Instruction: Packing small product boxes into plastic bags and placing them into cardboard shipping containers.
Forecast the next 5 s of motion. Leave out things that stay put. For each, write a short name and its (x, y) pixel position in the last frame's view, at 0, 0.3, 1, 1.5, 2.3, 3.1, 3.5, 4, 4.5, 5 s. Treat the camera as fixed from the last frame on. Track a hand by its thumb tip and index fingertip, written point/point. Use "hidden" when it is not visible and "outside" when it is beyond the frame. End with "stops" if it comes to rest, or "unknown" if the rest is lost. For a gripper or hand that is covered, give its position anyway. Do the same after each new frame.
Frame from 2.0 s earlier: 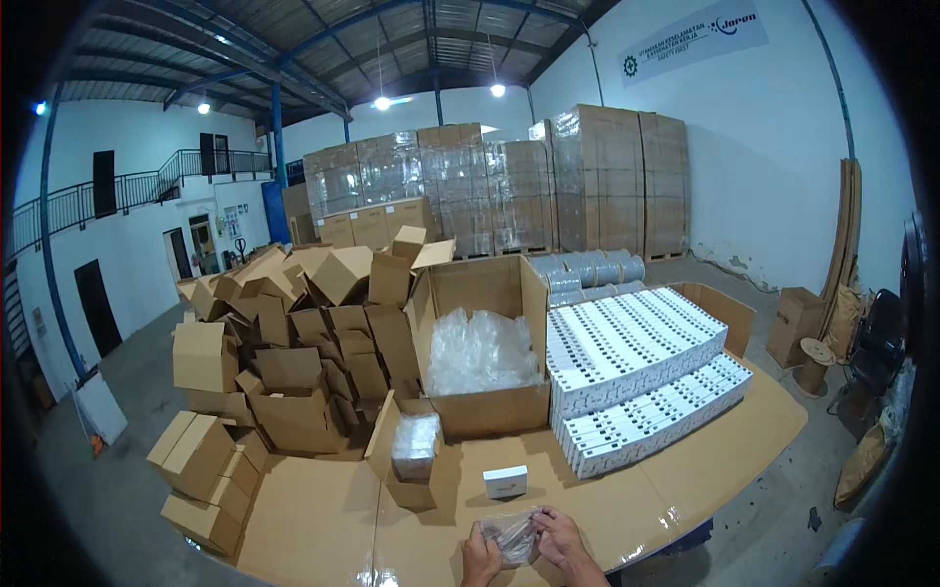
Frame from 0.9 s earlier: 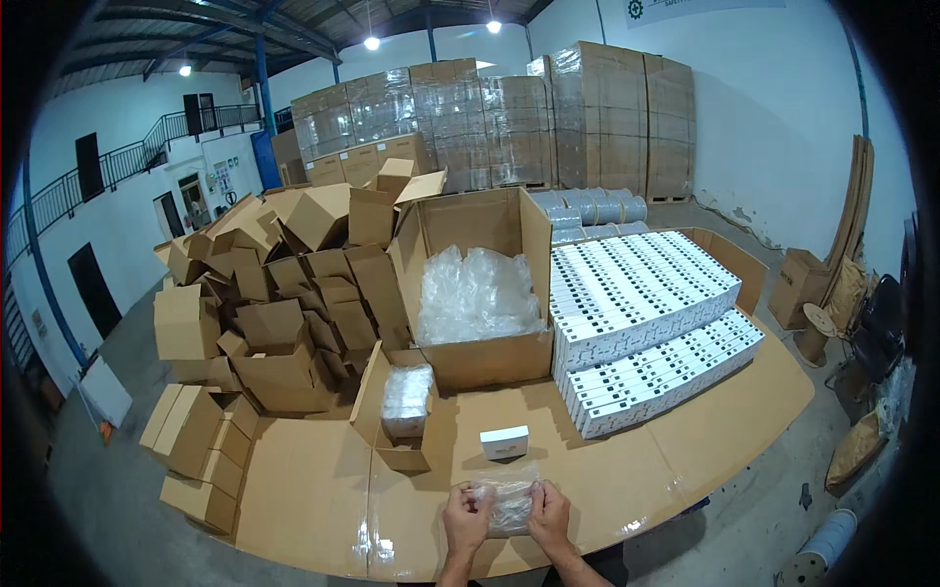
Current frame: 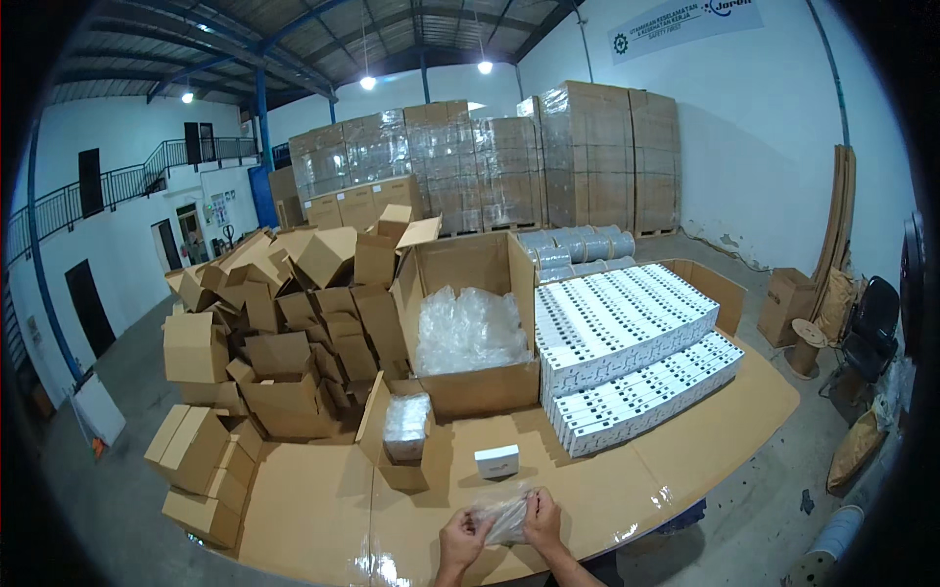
left hand: (483, 515)/(478, 514) (472, 504)/(470, 503) (474, 503)/(480, 505) (468, 503)/(479, 504) (501, 526)/(491, 511) (499, 519)/(488, 510) (495, 518)/(484, 512) (495, 522)/(484, 513) stops
right hand: (534, 493)/(531, 498) (522, 498)/(522, 507) (534, 492)/(527, 500) (532, 491)/(528, 494) (507, 507)/(505, 498) (503, 509)/(499, 500) (509, 495)/(510, 484) (518, 503)/(518, 495) (511, 504)/(512, 497) (503, 507)/(505, 493)

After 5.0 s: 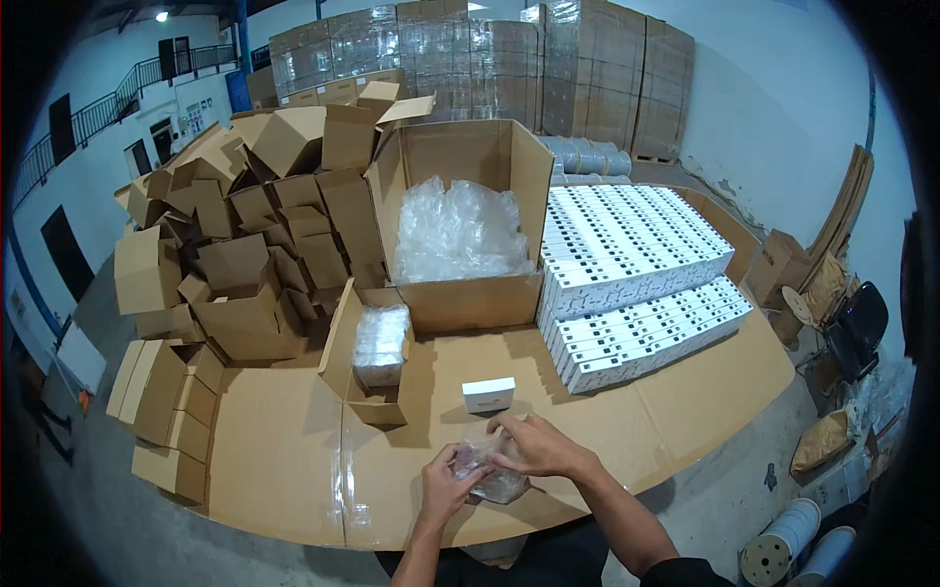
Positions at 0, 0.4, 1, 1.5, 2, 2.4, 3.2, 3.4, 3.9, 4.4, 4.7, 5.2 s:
clear plastic bag: (492, 470) (490, 467) (484, 453) stops
small white product box: (489, 395) (489, 395) (487, 396) (504, 375) (502, 406) (494, 426) (485, 433) (486, 435) (482, 448) (485, 449) (482, 453) (490, 451)
left hand: (489, 468)/(475, 452) (492, 475)/(471, 451) (479, 464)/(458, 449) (478, 461)/(457, 446) (478, 460)/(456, 444) (477, 459)/(457, 443) (463, 442)/(462, 434) (460, 437)/(456, 424) (441, 434)/(453, 425) (453, 441)/(460, 430) (472, 454)/(470, 447) (469, 437)/(459, 444)
right hand: (493, 452)/(496, 434) (489, 453)/(474, 438) (507, 409)/(489, 388) (529, 383)/(540, 375) (527, 398)/(534, 388) (512, 413)/(516, 402) (499, 438)/(492, 430) (512, 429)/(497, 423) (510, 428)/(498, 409) (504, 446)/(502, 427) (511, 449)/(504, 442) (508, 434)/(509, 436)

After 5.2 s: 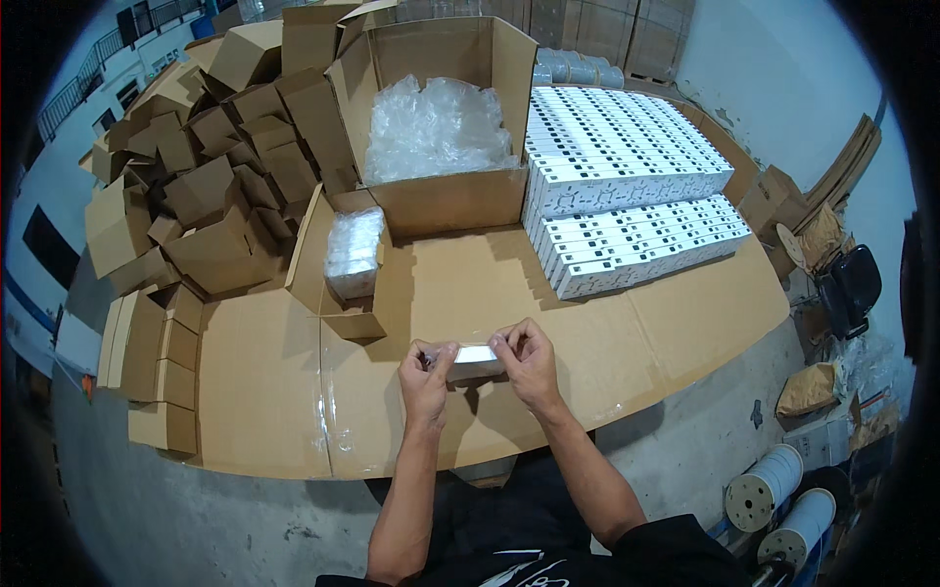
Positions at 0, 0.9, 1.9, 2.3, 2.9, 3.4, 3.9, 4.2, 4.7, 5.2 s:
clear plastic bag: (472, 361) (471, 358) (419, 268) (357, 238) (353, 279) stops
small white product box: (474, 361) (471, 358) (420, 270) (358, 240) (351, 280) (349, 295) stops
left hand: (451, 346)/(442, 354) (469, 368)/(463, 348) (460, 398)/(440, 366) (461, 398)/(443, 368) (462, 396)/(446, 367) (461, 396)/(443, 370) (451, 392)/(441, 367) (450, 391)/(439, 371) (430, 392)/(416, 371) (434, 391)/(418, 371)
right hand: (493, 341)/(495, 343) (495, 359)/(489, 342) (459, 282)/(456, 271) (394, 251)/(390, 241) (378, 277)/(374, 266) (372, 279)/(363, 273) (451, 245)/(451, 206) (635, 189)/(645, 161) (708, 206)/(713, 174) (709, 198)/(711, 179)

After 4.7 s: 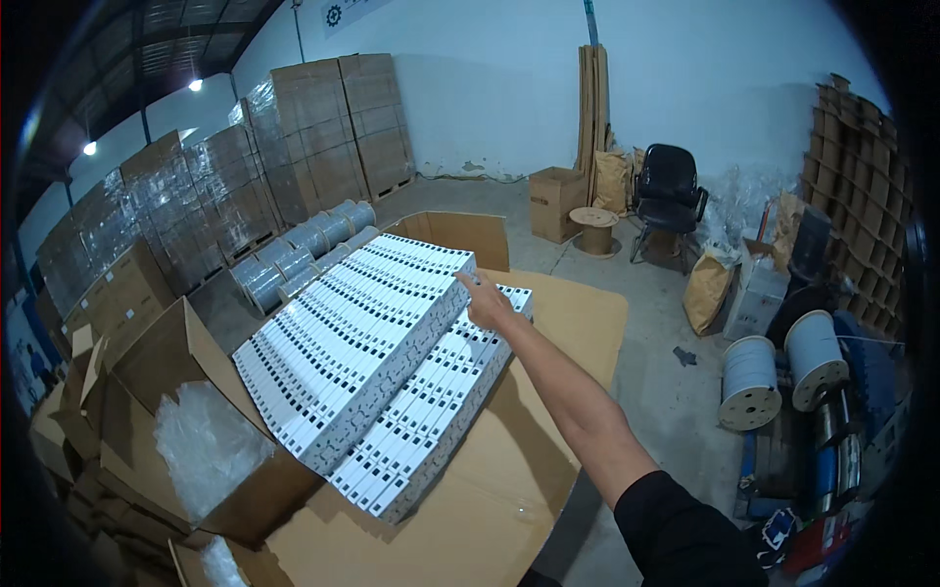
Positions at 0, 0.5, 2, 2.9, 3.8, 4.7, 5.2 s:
small white product box: (464, 283) (460, 286) (318, 569) (334, 569) (316, 582) stops
clear plastic bag: hidden hidden hidden hidden hidden (204, 393) (144, 380)
left hand: outside outside outside (337, 584)/(314, 569) (243, 520)/(226, 507) (199, 380)/(194, 374) (120, 380)/(120, 385)
right hand: (474, 307)/(458, 275) (472, 295)/(461, 278) (345, 564)/(329, 552) (364, 563)/(355, 546) outside/(400, 569) outside/(392, 572) outside/(392, 572)

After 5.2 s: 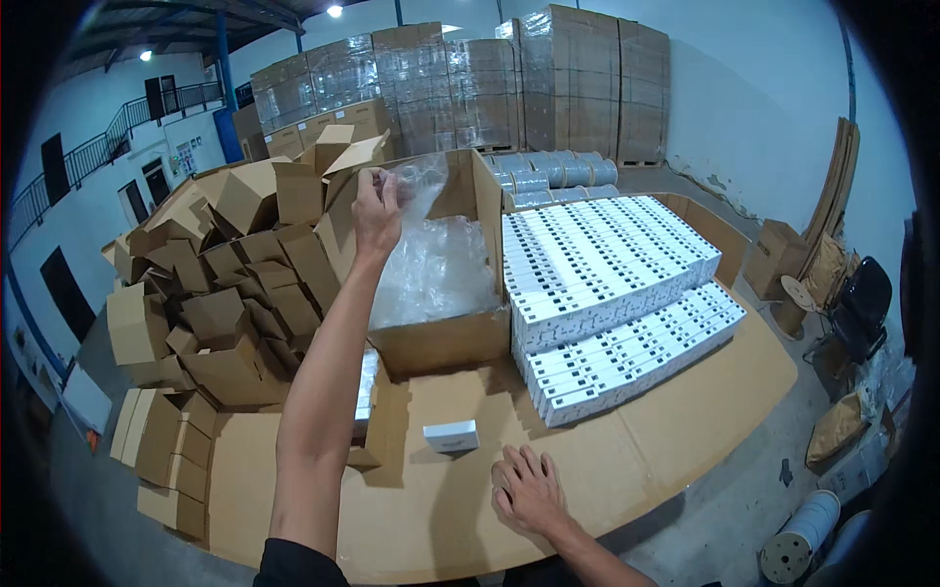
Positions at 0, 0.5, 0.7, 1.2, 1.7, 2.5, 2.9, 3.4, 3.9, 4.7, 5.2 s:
clear plastic bag: (416, 188) (460, 447) (466, 485) (472, 494) (475, 502) (475, 507) (472, 510) (468, 503) (464, 508) (463, 493) (460, 492)
left hand: (391, 175)/(383, 180) (419, 430)/(421, 429) (426, 468)/(427, 466) (437, 482)/(443, 487) (429, 487)/(440, 501) (436, 486)/(442, 499) (439, 499)/(433, 493) (469, 520)/(428, 485) (476, 535)/(465, 500) (467, 523)/(450, 485) (465, 518)/(447, 481)
right hand: (497, 492)/(502, 467) (511, 477)/(516, 444) (487, 485)/(484, 475) (506, 480)/(501, 487) (522, 465)/(517, 467) (465, 488)/(474, 482) (472, 504)/(442, 474) (466, 488)/(468, 480) (459, 510)/(441, 490) (492, 432)/(479, 397) (486, 429)/(480, 415)

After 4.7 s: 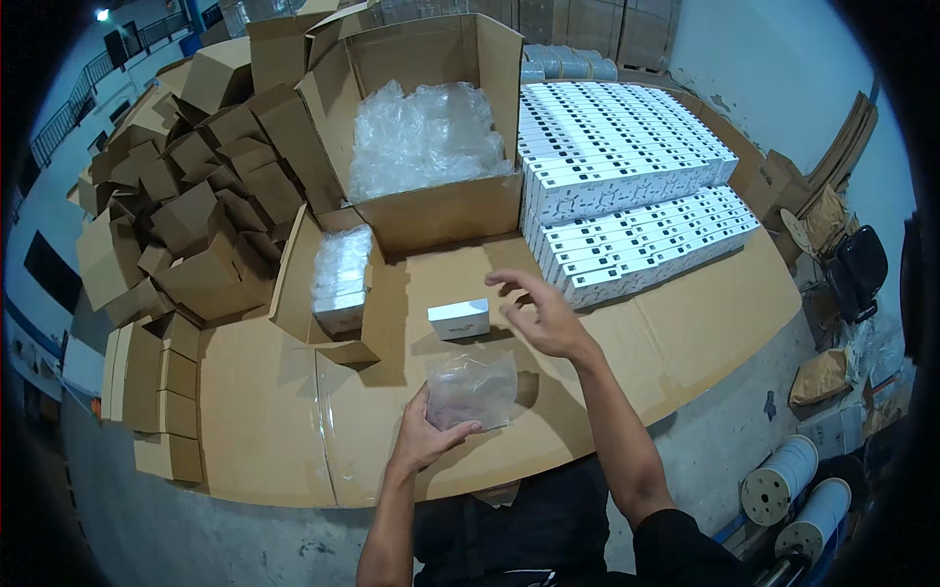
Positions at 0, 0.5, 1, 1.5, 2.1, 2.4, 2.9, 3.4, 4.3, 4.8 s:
small white product box: (460, 318) (467, 314) (466, 316) (476, 338) (470, 367) (464, 357) (461, 384) (462, 378) (470, 387) (469, 385)
clear plastic bag: (472, 390) (469, 390) (466, 389) (469, 390) (471, 391) (465, 382) (460, 379) (461, 371) (467, 385) (464, 380)
left hand: (479, 426)/(456, 381) (476, 421)/(453, 378) (473, 418)/(450, 376) (473, 414)/(451, 375) (452, 387)/(450, 377) (442, 375)/(446, 370) (441, 373)/(442, 363) (416, 366)/(432, 351) (449, 379)/(441, 386) (443, 369)/(435, 368)
right hand: (505, 316)/(489, 276) (495, 314)/(488, 298) (505, 320)/(515, 307) (511, 330)/(522, 316) (496, 353)/(501, 338) (483, 376)/(479, 354) (486, 359)/(471, 347) (488, 351)/(473, 339) (491, 376)/(502, 380) (499, 375)/(492, 357)

